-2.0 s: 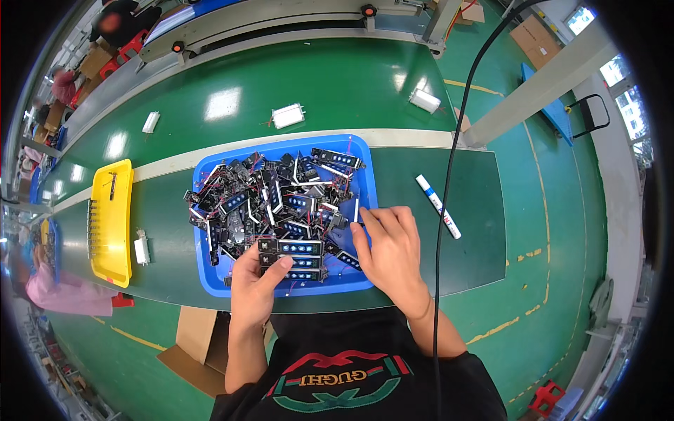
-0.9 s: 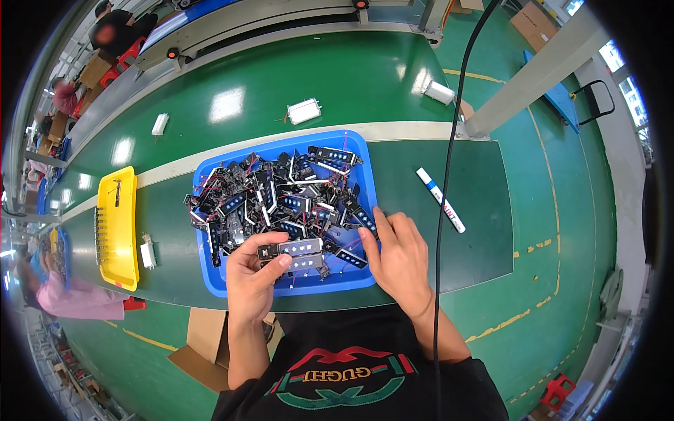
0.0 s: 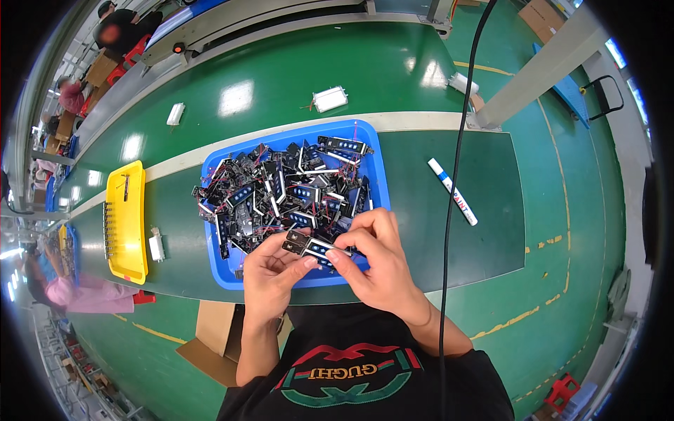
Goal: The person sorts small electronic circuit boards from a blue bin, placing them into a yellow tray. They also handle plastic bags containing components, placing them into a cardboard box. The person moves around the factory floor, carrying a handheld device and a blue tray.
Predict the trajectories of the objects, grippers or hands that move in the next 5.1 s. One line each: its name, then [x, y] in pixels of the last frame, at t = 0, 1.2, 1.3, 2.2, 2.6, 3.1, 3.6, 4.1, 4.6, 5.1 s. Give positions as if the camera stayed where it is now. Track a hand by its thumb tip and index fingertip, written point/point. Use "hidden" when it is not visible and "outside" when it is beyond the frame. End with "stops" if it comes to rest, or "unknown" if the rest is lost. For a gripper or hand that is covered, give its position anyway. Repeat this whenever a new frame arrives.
single black LED circuit board: [125, 186] [125, 186] [125, 186] [127, 186] [147, 212] [236, 268] [238, 265] [238, 265] [238, 265] hidden
long panel of black LED circuit boards: [107, 229] [107, 229] [107, 229] [107, 229] [107, 229] [107, 229] [107, 229] [99, 230] [92, 245] [300, 241]
left hand: [313, 259]/[304, 230] [374, 230]/[366, 192] [347, 242]/[338, 212] [133, 191]/[131, 195] [148, 234]/[144, 225] [225, 279]/[226, 261] [113, 262]/[96, 258] [103, 244]/[96, 249] [121, 281]/[96, 290] [289, 296]/[290, 307]
right hand: [333, 256]/[341, 244] [399, 216]/[389, 203] [403, 218]/[389, 204] [397, 223]/[392, 208] [394, 227]/[390, 211] [398, 225]/[393, 208] [401, 219]/[400, 204] [406, 215]/[404, 203] [433, 218]/[422, 209] [377, 181]/[375, 177]

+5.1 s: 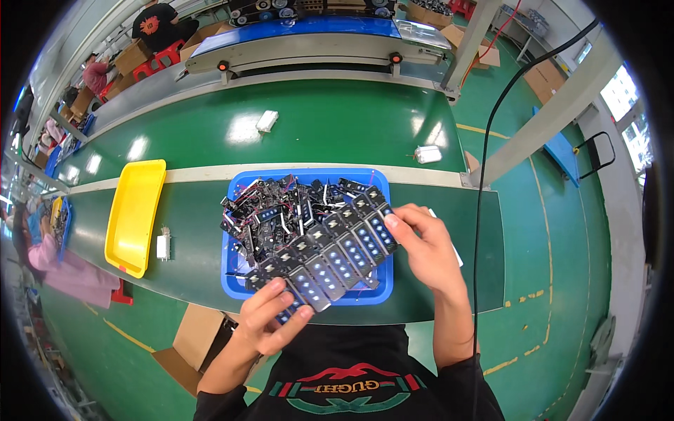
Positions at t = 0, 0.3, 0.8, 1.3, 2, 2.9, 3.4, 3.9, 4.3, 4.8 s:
long panel of black LED circuit boards: [324, 256] [385, 280] [336, 286] [327, 287] [311, 303] [317, 274] [318, 268] [308, 276] [292, 276] [306, 263]
left hand: [303, 304]/[309, 310] [333, 349]/[314, 306] [342, 262]/[351, 257] [325, 250]/[335, 255] [305, 261]/[313, 268] [318, 263]/[323, 256] [319, 264]/[322, 257] [300, 259]/[303, 252] [284, 256]/[290, 249] [304, 264]/[306, 256]
right hand: [392, 217]/[389, 215] [432, 243]/[424, 252] [349, 237]/[353, 238] [333, 243]/[336, 237] [335, 207]/[345, 204] [323, 250]/[328, 243] [322, 253]/[332, 242] [315, 232]/[321, 226] [331, 205]/[340, 194] [317, 256]/[321, 242]

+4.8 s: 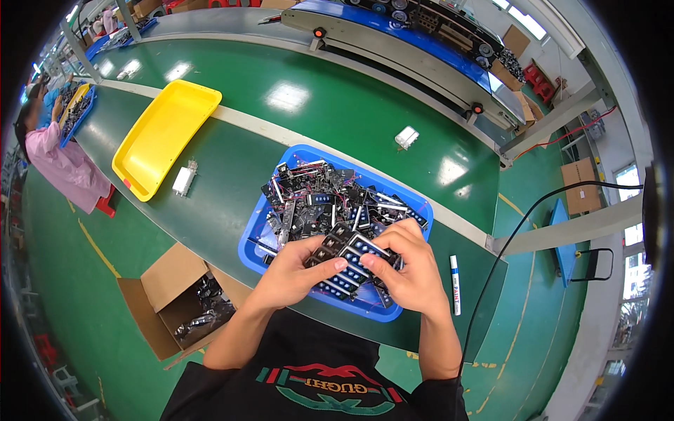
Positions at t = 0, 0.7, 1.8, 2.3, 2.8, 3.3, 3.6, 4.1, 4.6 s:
long panel of black LED circuit boards: [345, 263] [354, 256] [337, 252] [336, 245] [266, 206] hidden hidden hidden hidden
empty crumpled silver anti-static bag: [200, 322] [200, 322] [200, 322] [200, 322] [200, 322] [200, 322] [182, 328] [186, 325] [100, 301]
left hand: [345, 264]/[347, 256] [358, 257]/[361, 250] [349, 250]/[347, 231] [341, 250]/[340, 219] [277, 218]/[265, 200] [261, 220]/[251, 204] [185, 293]/[183, 286] [167, 311]/[166, 309] [86, 315]/[74, 316]
right hand: [363, 262]/[370, 250] [367, 252]/[375, 244] [380, 242]/[380, 239] [351, 254]/[358, 244] [356, 218]/[361, 203] [359, 262]/[357, 248] [355, 299]/[349, 291] [354, 299]/[347, 292] [339, 303]/[333, 298]

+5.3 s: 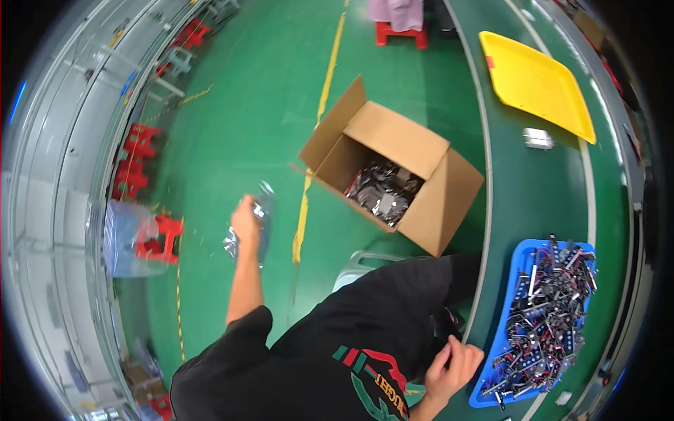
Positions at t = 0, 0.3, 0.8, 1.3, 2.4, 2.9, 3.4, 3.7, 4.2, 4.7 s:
empty crumpled silver anti-static bag: [253, 226] [267, 269] [337, 176] hidden hidden [372, 201] stops
silver anti-static bag full of circuit boards: [381, 189] [381, 189] [381, 189] hidden hidden [385, 184] [393, 154] [410, 162] [424, 218] [474, 254]
left hand: [247, 208]/[248, 197] [255, 253]/[257, 241] [342, 184]/[360, 182] [357, 186]/[365, 186] [400, 221]/[400, 217] [360, 182]/[356, 175] [370, 146]/[358, 139] [379, 151]/[366, 137] [372, 182]/[371, 156] [418, 223]/[437, 176]
right hand: [450, 347]/[453, 339] [453, 344]/[456, 336] [449, 350]/[453, 341] [439, 346]/[449, 338] [438, 349]/[442, 348] [451, 343]/[454, 339] [455, 335]/[459, 333] [411, 302]/[443, 285] [441, 273]/[458, 254] [446, 320]/[475, 308]

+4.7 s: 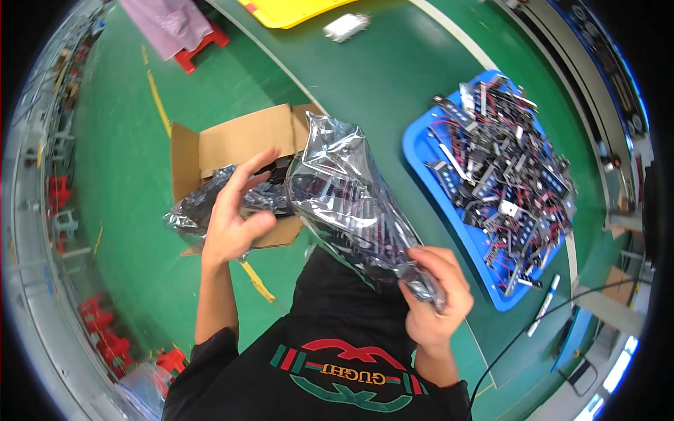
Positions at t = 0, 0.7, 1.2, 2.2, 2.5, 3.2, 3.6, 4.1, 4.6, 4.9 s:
silver anti-static bag full of circuit boards: [353, 205] [439, 321] [434, 320] [448, 347] [445, 348] [448, 327] [418, 309] [409, 294] stops
left hand: [283, 216]/[270, 154] [403, 323]/[423, 275] [398, 319]/[402, 279] [479, 337]/[473, 336] [475, 344]/[466, 348] [473, 250]/[458, 254] [260, 112]/[269, 130] [287, 188]/[279, 181] [287, 200]/[285, 199] [330, 218]/[313, 225]
right hand: [394, 281]/[412, 250] [478, 384]/[486, 352] [483, 361]/[490, 346] [474, 362]/[468, 363] [471, 364]/[472, 361] [428, 353]/[438, 358] [434, 372]/[437, 373] [430, 363]/[432, 362] [427, 355]/[429, 355] [422, 350]/[427, 350]

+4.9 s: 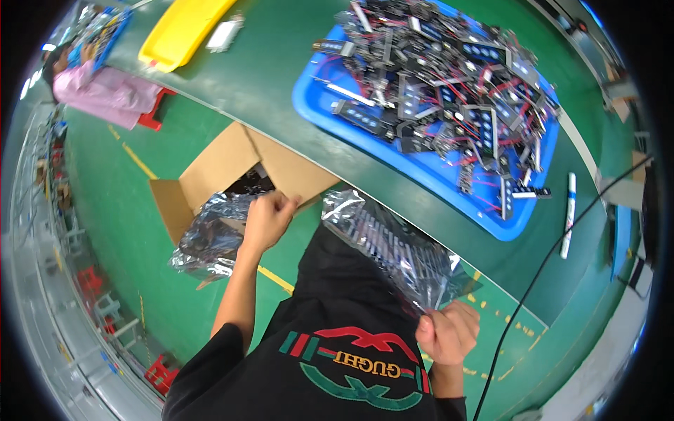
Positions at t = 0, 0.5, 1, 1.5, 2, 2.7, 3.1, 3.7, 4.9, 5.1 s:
silver anti-static bag full of circuit boards: [395, 250] [391, 268] [380, 283] [396, 276] [392, 271] [414, 290] [418, 294] [439, 288] [254, 107] [195, 40]
left hand: [300, 206]/[290, 217] [357, 293]/[341, 305] [373, 342]/[346, 337] [291, 297]/[273, 291] [357, 261]/[335, 251] [374, 309]/[346, 307] [372, 330]/[352, 317] [398, 207]/[403, 201] [163, 146]/[198, 119] [125, 105]/[148, 86]
right hand: [420, 314]/[429, 312] [390, 332]/[405, 327] [389, 294]/[391, 262] [459, 289]/[458, 261] [428, 302]/[439, 290] [418, 334]/[424, 322] [415, 340]/[453, 279] [419, 335]/[450, 296] [506, 215]/[526, 108] [582, 259]/[585, 236]

